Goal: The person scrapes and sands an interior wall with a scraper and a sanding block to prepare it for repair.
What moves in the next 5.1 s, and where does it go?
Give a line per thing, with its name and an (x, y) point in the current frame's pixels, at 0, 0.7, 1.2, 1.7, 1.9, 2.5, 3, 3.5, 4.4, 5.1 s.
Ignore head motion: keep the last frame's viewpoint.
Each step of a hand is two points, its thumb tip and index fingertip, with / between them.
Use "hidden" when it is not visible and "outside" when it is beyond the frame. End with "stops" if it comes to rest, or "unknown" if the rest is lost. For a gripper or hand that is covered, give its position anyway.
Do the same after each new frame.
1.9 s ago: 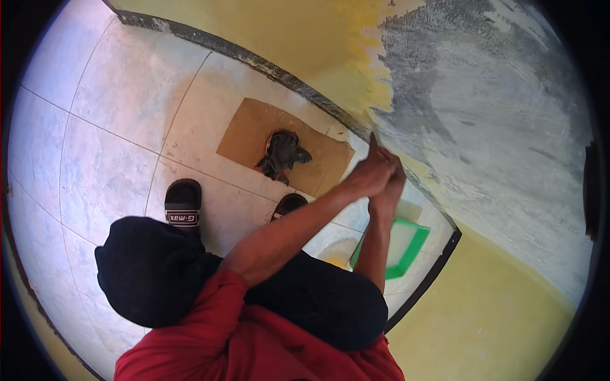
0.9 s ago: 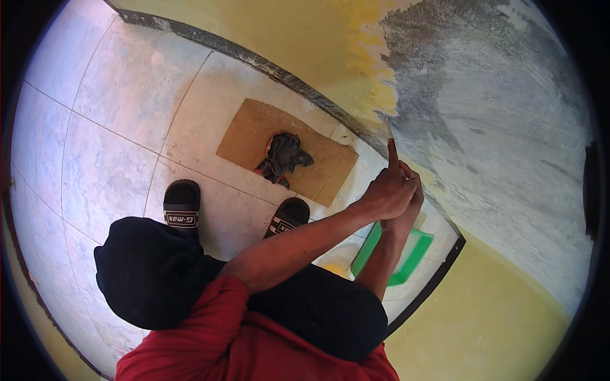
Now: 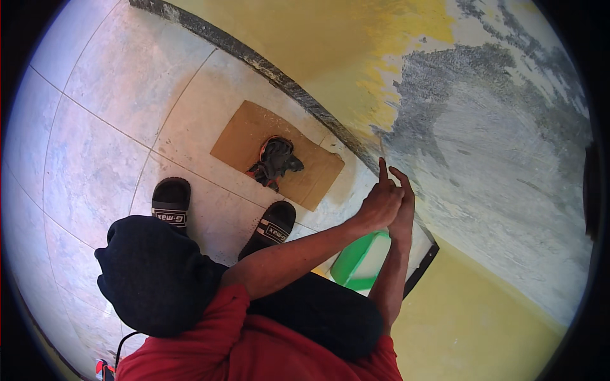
metal scraper with wooden handle: (384, 160) (383, 160) (384, 154) (382, 156) (382, 157) (363, 150) (383, 156) (384, 160) (392, 161) (393, 159)
left hand: (394, 197)/(383, 163) (405, 172)/(381, 157) (393, 162)/(382, 153) (400, 167)/(379, 151) (403, 173)/(376, 152) (382, 158)/(360, 139) (405, 180)/(375, 153) (404, 185)/(378, 159) (410, 190)/(384, 155) (414, 189)/(382, 152)
right hand: (384, 190)/(393, 172) (381, 179)/(387, 158) (387, 174)/(390, 161) (383, 178)/(390, 160) (381, 183)/(390, 161) (364, 166)/(368, 151) (384, 179)/(389, 163) (384, 185)/(388, 169) (396, 185)/(390, 172) (390, 184)/(396, 171)

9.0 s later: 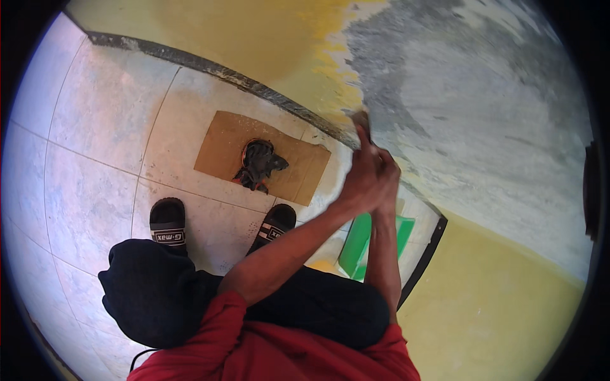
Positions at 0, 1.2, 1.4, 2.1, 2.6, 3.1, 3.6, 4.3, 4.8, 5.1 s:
metal scraper with wooden handle: (366, 135) (368, 140) (374, 144) (373, 142) (367, 138) (371, 142) (355, 126) (365, 135) (352, 133) (338, 148)
left hand: (392, 168)/(357, 136) (388, 171)/(356, 134) (391, 175)/(360, 139) (386, 167)/(352, 132) (386, 170)/(353, 134) (386, 165)/(355, 130) (381, 156)/(347, 123) (383, 158)/(351, 125) (378, 157)/(343, 128) (345, 158)/(349, 162)
right hand: (375, 157)/(372, 153) (373, 158)/(367, 158) (376, 159)/(370, 159) (370, 154)/(367, 151) (371, 156)/(365, 158) (371, 153)/(364, 156) (362, 145)/(357, 149) (369, 145)/(359, 153) (360, 153)/(355, 153) (343, 170)/(343, 151)

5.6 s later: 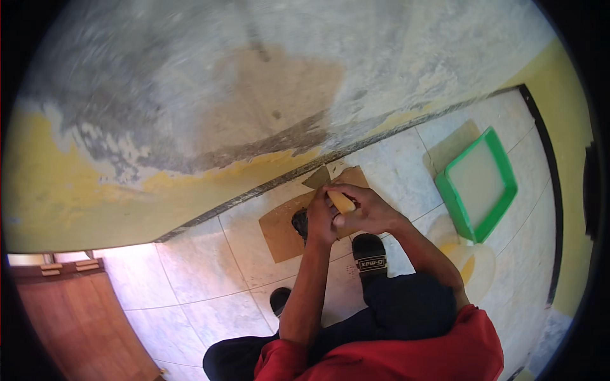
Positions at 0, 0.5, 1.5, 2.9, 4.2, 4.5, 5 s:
metal scraper with wooden handle: (330, 190) (360, 180) (326, 156) (325, 220) (347, 166) (352, 158) (349, 155)
left hand: (336, 191)/(341, 185) (297, 243)/(294, 250) (248, 289)/(248, 286) (328, 227)/(329, 213) (277, 268)/(265, 242) (267, 273)/(253, 252) (264, 269)/(248, 250)
right hand: (336, 215)/(330, 194) (345, 181)/(346, 183) (350, 159)/(340, 173) (328, 223)/(324, 216) (353, 175)/(354, 166) (359, 171)/(356, 160) (352, 162)/(356, 156)

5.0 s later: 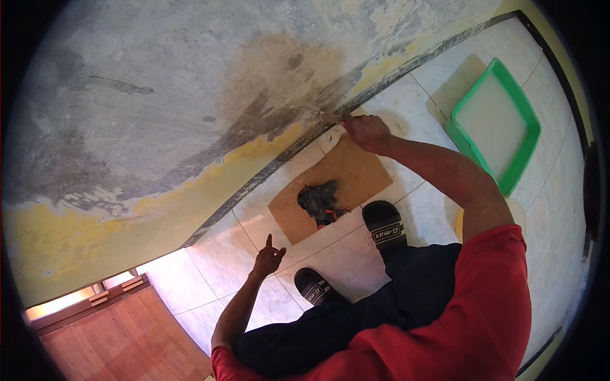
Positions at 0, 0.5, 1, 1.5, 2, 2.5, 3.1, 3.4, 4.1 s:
left hand: (284, 252)/(267, 235) (277, 250)/(260, 236) (278, 249)/(260, 235) (281, 248)/(264, 233) (276, 246)/(256, 233) (284, 242)/(268, 231) (285, 253)/(269, 244) (289, 256)/(275, 247) (294, 256)/(292, 257)

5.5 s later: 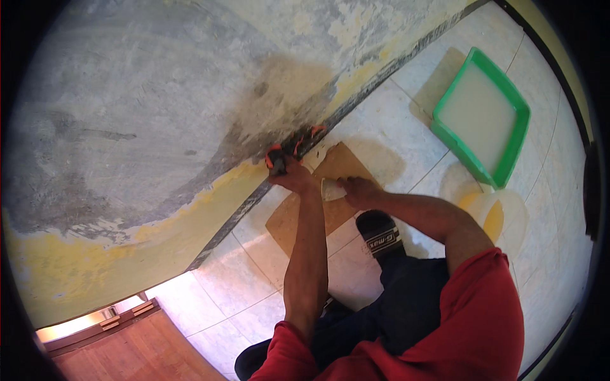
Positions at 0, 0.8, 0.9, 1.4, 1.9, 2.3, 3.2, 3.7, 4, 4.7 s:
metal scraper with wooden handle: (340, 189) (339, 190) (349, 187) (346, 187) (353, 160) (305, 151) (310, 144) (313, 144) (303, 149) (320, 135)
dark grey and orange rag: (289, 151) (285, 167) (297, 146) (285, 154) (286, 154) (315, 210) stops
left hand: (279, 155)/(267, 160) (279, 167)/(274, 163) (290, 148)/(287, 146) (275, 152)/(274, 150) (273, 157)/(270, 153) (315, 234)/(292, 214) (300, 269)/(293, 263) (314, 296)/(304, 299) (327, 303)/(317, 300) (326, 302)/(315, 296)
right hand: (346, 198)/(339, 183) (349, 197)/(340, 186) (357, 194)/(348, 183) (357, 193)/(349, 183) (359, 172)/(357, 165) (316, 158)/(316, 152) (317, 148)/(326, 142) (320, 146)/(330, 141) (311, 152)/(322, 148) (317, 142)/(327, 135)

